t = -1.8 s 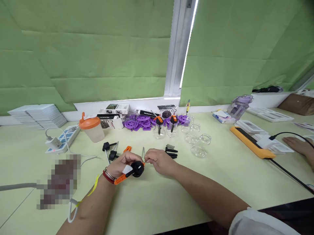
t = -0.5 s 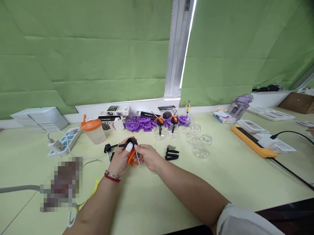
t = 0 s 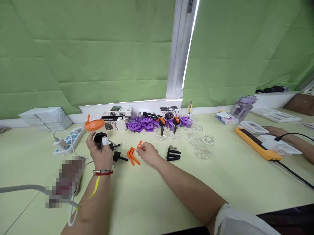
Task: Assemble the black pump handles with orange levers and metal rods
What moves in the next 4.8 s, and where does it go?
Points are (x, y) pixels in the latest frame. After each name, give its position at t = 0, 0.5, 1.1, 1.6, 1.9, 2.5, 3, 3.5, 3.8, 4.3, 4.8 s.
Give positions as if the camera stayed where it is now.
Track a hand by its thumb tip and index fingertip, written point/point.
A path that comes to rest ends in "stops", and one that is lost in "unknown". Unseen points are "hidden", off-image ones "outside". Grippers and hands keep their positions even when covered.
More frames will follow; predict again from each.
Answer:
black pump head with metal spout: (100, 138) (102, 143) (104, 148) (102, 149) (101, 149) (106, 152) stops
orange lever: (140, 144) (133, 152) (133, 156) (133, 156) (133, 156) hidden hidden hidden hidden hidden hidden
clear glass bottle: (162, 134) (162, 134) (162, 134) (161, 135) (161, 135) (158, 177) (154, 182) (154, 180) (153, 178) (158, 180) (157, 176)
black pump head with metal spout: (162, 123) (162, 123) (162, 123) (162, 124) (165, 123) (160, 160) (156, 166) (155, 164) (156, 163) (159, 163) (159, 164)
orange lever: (163, 121) (163, 121) (163, 121) (163, 121) (165, 120) (159, 156) (156, 163) (155, 160) (160, 156) stops
right hand: (137, 149)/(139, 151) (135, 156)/(135, 158) (154, 132)/(156, 123) (160, 129)/(164, 123) (161, 128)/(167, 121) (151, 173)/(159, 158) (144, 185)/(155, 163) (144, 185)/(154, 164) (149, 180)/(156, 168) (159, 182)/(158, 176) (163, 184)/(158, 183)

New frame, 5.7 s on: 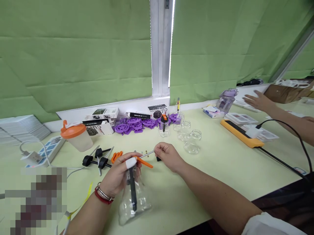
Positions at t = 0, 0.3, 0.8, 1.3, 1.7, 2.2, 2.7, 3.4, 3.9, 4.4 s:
clear glass bottle: (134, 199) (128, 196) (129, 195) (127, 194) (114, 194) (109, 194) (111, 195) (122, 183) (123, 182) (139, 165)
black pump head with metal spout: (132, 163) (128, 162) (129, 162) (128, 162) (124, 162) (123, 162) (124, 163) (116, 158) (116, 158) (119, 155)
orange lever: (145, 163) (141, 163) (142, 163) (141, 163) (136, 160) (134, 161) (136, 163) (128, 152) (128, 152) (126, 142)
black pump tube: (133, 195) (127, 189) (128, 190) (127, 189) (117, 185) (114, 184) (115, 187) (122, 177) (123, 176) (137, 162)
left hand: (138, 159)/(142, 156) (134, 156)/(138, 154) (136, 158)/(139, 156) (135, 157)/(138, 155) (128, 151)/(134, 155) (120, 146)/(133, 156) (122, 147)/(135, 156) (114, 147)/(123, 149) (115, 148)/(122, 149) (113, 148)/(119, 143)
right hand: (154, 148)/(155, 152) (151, 149)/(154, 155) (151, 147)/(154, 155) (151, 152)/(152, 153) (153, 152)/(151, 153) (153, 152)/(151, 154) (151, 150)/(153, 158) (153, 160)/(150, 165) (154, 159)/(151, 162) (145, 158)/(143, 155)

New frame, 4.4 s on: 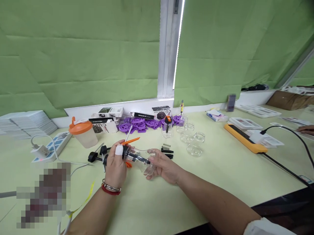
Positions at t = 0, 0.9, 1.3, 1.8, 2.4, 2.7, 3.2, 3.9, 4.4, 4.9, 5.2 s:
clear glass bottle: (145, 163) (148, 156) (146, 155) (144, 156) (182, 145) (183, 145) (185, 141) stops
black pump head with metal spout: (125, 153) (124, 155) (123, 155) (124, 155) (119, 153) (122, 153) (125, 155) (138, 148) (139, 160) (141, 167) (140, 167)
orange lever: (132, 140) (128, 142) (126, 141) (127, 141) (119, 139) (123, 140) (127, 140) (133, 148) (140, 176) (147, 183) (144, 183)
black pump tube: (142, 160) (145, 156) (144, 156) (142, 156) (138, 146) (141, 149) (144, 151) (153, 151) (151, 162) (151, 166) (149, 165)
left hand: (120, 145)/(125, 141) (121, 146)/(127, 153) (120, 145)/(126, 152) (121, 145)/(125, 152) (117, 145)/(119, 149) (120, 146)/(123, 150) (125, 146)/(125, 153) (128, 153)/(125, 144) (145, 163)/(142, 163) (147, 173)/(140, 169) (146, 174)/(138, 169)
right hand: (151, 156)/(147, 154) (154, 163)/(152, 142) (149, 176)/(148, 146) (156, 163)/(146, 163) (178, 152)/(186, 137) (179, 150)/(187, 138) (182, 148)/(194, 135) (153, 154)/(149, 156) (153, 163)/(152, 160) (152, 166)/(150, 162) (152, 167)/(150, 165)

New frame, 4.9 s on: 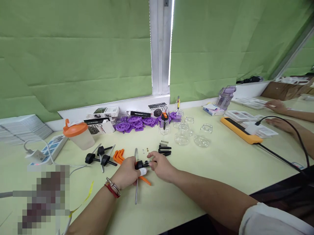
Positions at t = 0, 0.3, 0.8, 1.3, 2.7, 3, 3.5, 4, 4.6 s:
black pump head with metal spout: (139, 165) (137, 165) (136, 165) (136, 165) (134, 165) (133, 164) (132, 164) hidden hidden
orange lever: (146, 180) (142, 180) (142, 180) (141, 180) (139, 180) (137, 180) (137, 179) hidden hidden
black pump tube: (149, 163) (147, 163) (146, 163) (146, 162) (146, 162) (146, 162) (154, 158) (155, 159) (158, 159)
left hand: (145, 170)/(137, 167) (144, 171)/(136, 168) (146, 170)/(136, 169) (144, 171)/(135, 168) (144, 170)/(134, 168) (140, 170)/(132, 167) (137, 167)/(129, 168) (147, 164)/(149, 165) (144, 164)/(147, 168)
right hand: (150, 164)/(148, 159) (150, 165)/(148, 163) (148, 165)/(148, 162) (148, 164)/(147, 162) (148, 164)/(146, 160) (148, 163)/(147, 163) (155, 160)/(156, 160) (156, 159)/(157, 161) (160, 161)/(164, 163)

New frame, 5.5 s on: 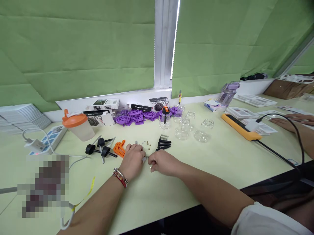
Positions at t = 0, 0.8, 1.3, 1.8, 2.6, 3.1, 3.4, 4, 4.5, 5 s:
black pump head with metal spout: hidden hidden hidden hidden hidden hidden hidden (130, 156) (132, 154) (136, 151)
small metal spring: (148, 157) hidden hidden (161, 137) (162, 136) hidden hidden hidden hidden hidden
left hand: (140, 158)/(144, 161) (141, 157)/(145, 160) (139, 157)/(144, 160) (140, 156)/(144, 160) (140, 156)/(144, 161) (142, 154)/(148, 157) (146, 153)/(152, 150) (127, 146)/(124, 153) (133, 156)/(129, 156) (135, 157)/(136, 152)
right hand: (153, 169)/(151, 169) (158, 164)/(154, 160) (153, 163)/(153, 166) (164, 138)/(162, 139) (165, 136)/(163, 138) (152, 159)/(150, 157) (157, 150)/(155, 151) (173, 138)/(171, 138) (170, 137)/(170, 139) (167, 135)/(167, 138)

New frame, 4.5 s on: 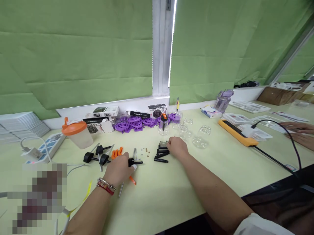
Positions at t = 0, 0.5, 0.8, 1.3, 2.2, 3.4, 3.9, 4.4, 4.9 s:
black pump head with metal spout: (131, 162) (135, 159) (138, 157) (143, 161) (151, 207) (138, 162) (150, 146) (146, 151) (145, 151)
orange lever: (133, 180) (132, 177) (134, 174) (136, 169) (129, 212) (130, 175) (106, 144) (101, 149) (105, 142)
left hand: (132, 164)/(128, 164) (134, 165)/(135, 159) (136, 162)/(138, 155) (142, 166)/(147, 161) (144, 220)/(156, 208) (142, 170)/(145, 159) (109, 144)/(108, 140) (99, 153)/(94, 146) (107, 145)/(107, 147)
right hand: (169, 144)/(169, 146) (166, 142)/(166, 145) (150, 162)/(153, 167) (147, 163)/(153, 165) (147, 158)/(145, 159) (137, 162)/(138, 162) (148, 146)/(150, 145) (143, 156)/(144, 148) (143, 156)/(145, 149)

